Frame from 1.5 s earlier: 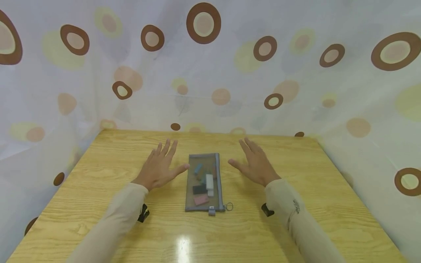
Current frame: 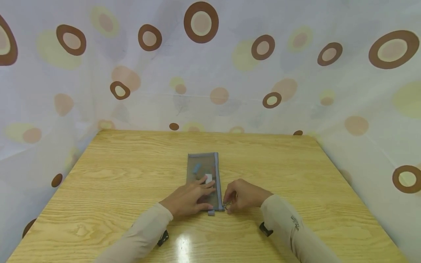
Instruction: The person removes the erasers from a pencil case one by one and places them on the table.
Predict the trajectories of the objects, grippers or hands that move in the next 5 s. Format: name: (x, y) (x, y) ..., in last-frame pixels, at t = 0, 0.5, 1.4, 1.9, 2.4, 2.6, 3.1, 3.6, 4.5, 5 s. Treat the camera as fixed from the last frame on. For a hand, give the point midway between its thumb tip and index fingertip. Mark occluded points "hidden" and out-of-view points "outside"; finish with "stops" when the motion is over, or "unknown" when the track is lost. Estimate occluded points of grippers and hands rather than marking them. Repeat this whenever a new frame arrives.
right hand: (230, 205) (231, 204) (229, 197) (228, 193) (227, 189) (227, 188) (227, 185) (228, 182) (227, 178) (226, 175)

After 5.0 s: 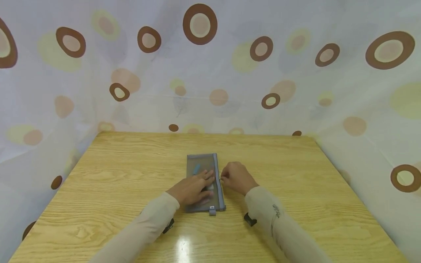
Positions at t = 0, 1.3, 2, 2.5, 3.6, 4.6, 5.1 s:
right hand: (226, 176) (225, 171) (226, 167) (226, 165) (226, 159) (226, 155) (226, 154)

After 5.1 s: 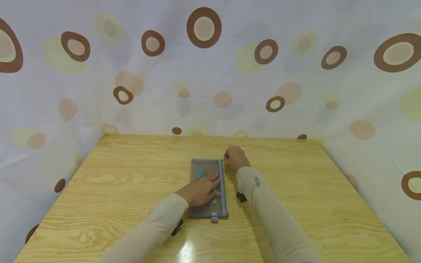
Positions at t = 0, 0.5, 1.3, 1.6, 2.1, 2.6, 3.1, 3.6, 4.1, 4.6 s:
right hand: (229, 157) (229, 158) (231, 161) (233, 158) (240, 156) (240, 158) (241, 160) (231, 176) (229, 183) (230, 184)

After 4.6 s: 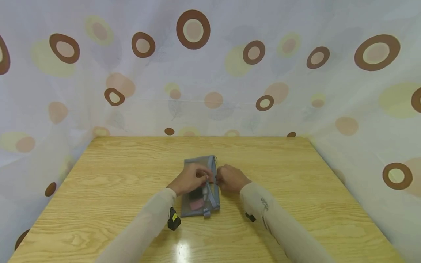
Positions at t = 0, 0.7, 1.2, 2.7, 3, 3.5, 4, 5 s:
left hand: (215, 174) (217, 176) (217, 176) (189, 179) (190, 179) (192, 179) (192, 181) (190, 184)

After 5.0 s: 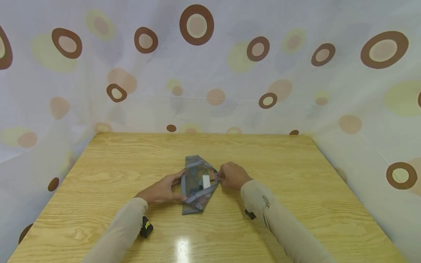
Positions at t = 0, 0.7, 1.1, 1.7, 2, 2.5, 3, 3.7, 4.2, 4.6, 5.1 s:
white eraser: (207, 181) (207, 181) (207, 181) (206, 182) (206, 182) (206, 182) (208, 177) (234, 163) (245, 166) (247, 168) (248, 169)
right hand: (223, 179) (217, 172) (211, 178) (211, 182) (211, 182) (212, 184) (213, 178) (237, 165) (247, 166) (250, 169) (251, 170)

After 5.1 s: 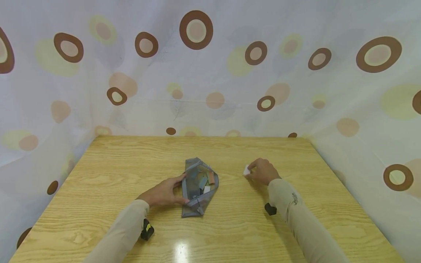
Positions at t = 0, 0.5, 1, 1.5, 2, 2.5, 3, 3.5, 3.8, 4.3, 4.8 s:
right hand: (250, 172) (245, 170) (223, 171) (214, 178) (215, 182) (215, 177) (215, 178) (215, 178) (215, 178) (215, 178) (218, 171)

